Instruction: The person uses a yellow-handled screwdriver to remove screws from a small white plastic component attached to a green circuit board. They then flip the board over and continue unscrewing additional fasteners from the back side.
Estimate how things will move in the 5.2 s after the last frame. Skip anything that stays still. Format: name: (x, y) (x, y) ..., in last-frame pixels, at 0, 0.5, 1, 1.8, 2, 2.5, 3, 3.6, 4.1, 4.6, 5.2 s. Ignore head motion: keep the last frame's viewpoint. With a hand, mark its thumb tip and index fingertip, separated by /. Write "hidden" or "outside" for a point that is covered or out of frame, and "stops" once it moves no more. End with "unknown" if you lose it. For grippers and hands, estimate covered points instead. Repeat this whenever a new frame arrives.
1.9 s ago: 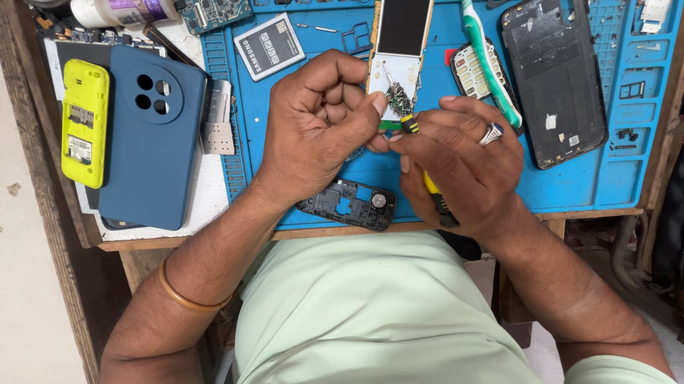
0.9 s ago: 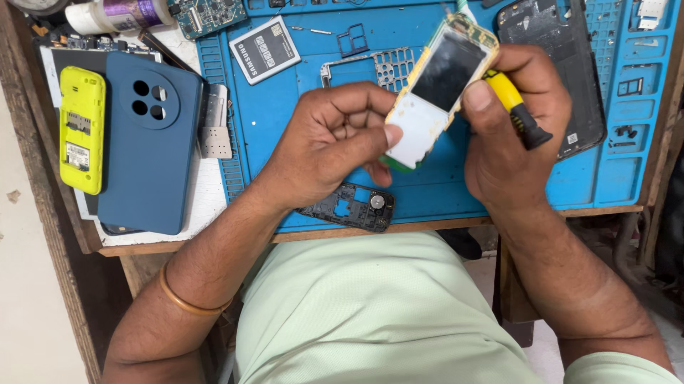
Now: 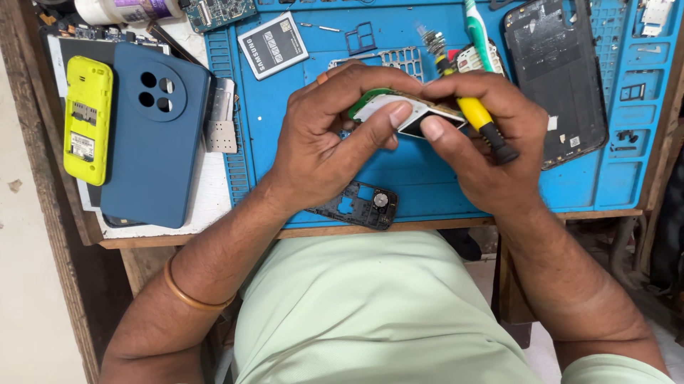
green phone circuit board with screen and white keypad pad: (406, 109) (399, 107) (404, 117) (411, 127) (402, 116) (433, 101) (469, 104) (464, 96) (453, 84) (432, 99) (339, 26)
yellow and black screwdriver: (468, 105) (455, 120) (452, 123) (455, 130) (455, 125) (524, 92) (540, 86) (494, 108) (478, 110) (459, 120) (525, 83)
left hand: (394, 116)/(408, 89) (391, 109)/(389, 73) (404, 120)/(403, 84) (413, 132)/(419, 102) (398, 120)/(395, 87) (392, 110)/(374, 85) (418, 150)/(405, 136) (417, 147)/(397, 135) (409, 135)/(392, 120) (402, 122)/(395, 117) (316, 40)/(328, 46)
right hand: (435, 127)/(441, 96) (431, 123)/(430, 116) (426, 126)/(422, 122) (423, 132)/(432, 123) (424, 129)/(430, 115) (473, 100)/(487, 70) (494, 86)/(510, 56) (442, 123)/(448, 105) (443, 125)/(438, 101) (421, 137)/(421, 111) (496, 77)/(486, 62)

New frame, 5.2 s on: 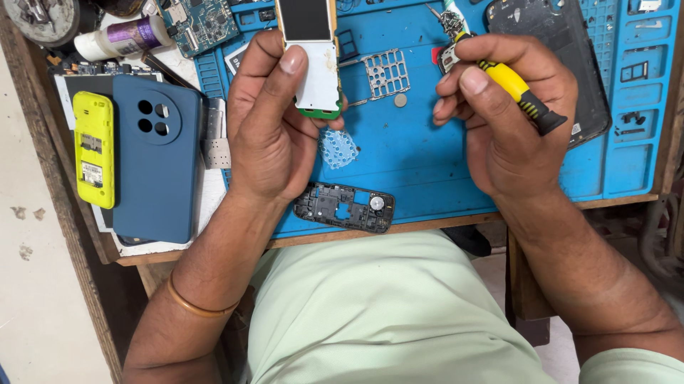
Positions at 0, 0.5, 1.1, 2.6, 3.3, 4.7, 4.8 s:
green phone circuit board with screen and white keypad pad: (312, 41) (402, 106) (405, 110) (405, 109) (406, 102) (365, 59) (351, 45)
yellow and black screwdriver: (504, 79) (474, 94) (490, 103) (499, 108) (503, 92) (507, 102) (505, 94)
left hand: (291, 56)/(305, 60) (371, 127)/(374, 115) (376, 128)/(372, 105) (398, 140)/(388, 136) (402, 140)/(375, 107) (365, 96)/(346, 52) (326, 72)/(333, 43)
right hand: (475, 75)/(465, 61) (464, 107)/(432, 81) (455, 107)/(455, 73) (459, 112)/(467, 79) (471, 92)/(475, 58) (486, 107)/(489, 105) (504, 86)/(493, 95)

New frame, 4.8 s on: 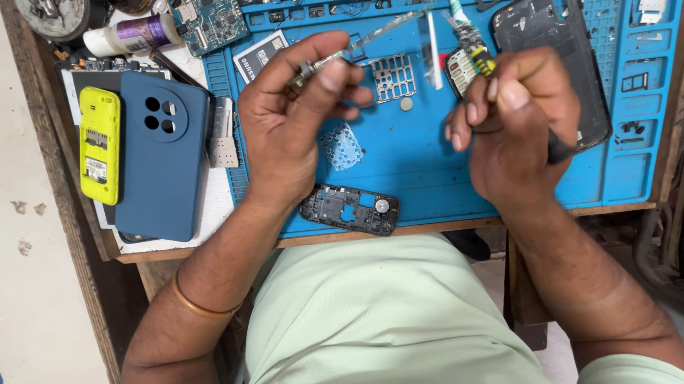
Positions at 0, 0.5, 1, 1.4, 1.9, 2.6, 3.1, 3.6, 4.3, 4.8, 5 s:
green phone circuit board with screen and white keypad pad: (358, 46) (345, 41) (351, 41) (413, 91) (408, 97) (406, 91) (399, 78) (401, 89) (396, 84) (380, 64) (337, 39)
yellow and black screwdriver: (511, 98) (483, 88) (490, 96) (490, 101) (483, 110) (480, 112) (470, 113) (481, 111) (460, 126) (501, 96) (512, 93)
left hand: (334, 72)/(340, 44) (295, 54)/(336, 51) (314, 62)/(335, 60) (391, 120)/(385, 111) (381, 109)/(392, 108) (374, 103)/(386, 104) (372, 103)/(377, 102) (387, 115)/(382, 117) (371, 103)/(383, 102) (357, 88)/(367, 86) (319, 64)/(331, 68)
right hand: (510, 90)/(498, 99) (489, 76)/(471, 100) (476, 91)/(465, 107) (468, 96)/(452, 104) (446, 107)/(432, 114) (446, 114)/(440, 110) (428, 118)/(434, 114) (443, 103)/(446, 102) (416, 130)/(422, 104) (486, 88)/(470, 103) (511, 74)/(487, 103)

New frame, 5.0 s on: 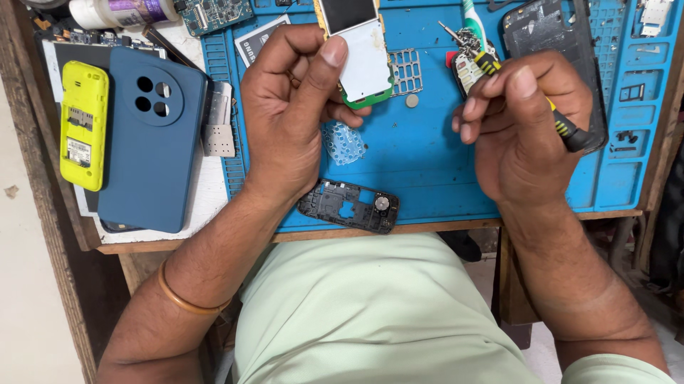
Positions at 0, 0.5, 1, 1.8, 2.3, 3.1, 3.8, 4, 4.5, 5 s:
green phone circuit board with screen and white keypad pad: (354, 27) (338, 21) (391, 51) (335, 19) (335, 19) (342, 22) (344, 22) (351, 29) (372, 45) (364, 40)
yellow and black screwdriver: (524, 94) (500, 133) (527, 106) (549, 87) (500, 115) (523, 106) (540, 100) (483, 128) (422, 168) (429, 180)
metal keypad grid frame: (398, 73) (398, 73) (398, 73) (398, 73) (398, 73) (403, 71) (449, 34) (409, 84) (403, 115) (382, 120)
left hand: (334, 51)/(343, 57) (310, 40)/(327, 46) (362, 79)/(369, 81) (312, 43)/(326, 47) (310, 42)/(325, 52) (315, 45)/(329, 45) (319, 44)/(335, 49) (325, 48)/(343, 50) (342, 54)/(361, 62) (335, 48)/(352, 56)
right hand: (524, 74)/(497, 102) (496, 126)/(446, 138) (578, 78)/(503, 124) (548, 70)/(510, 92) (478, 88)/(456, 118) (549, 100)/(495, 103) (573, 104)/(519, 94) (470, 131)/(442, 125) (409, 190)/(395, 172) (418, 205)/(398, 191)

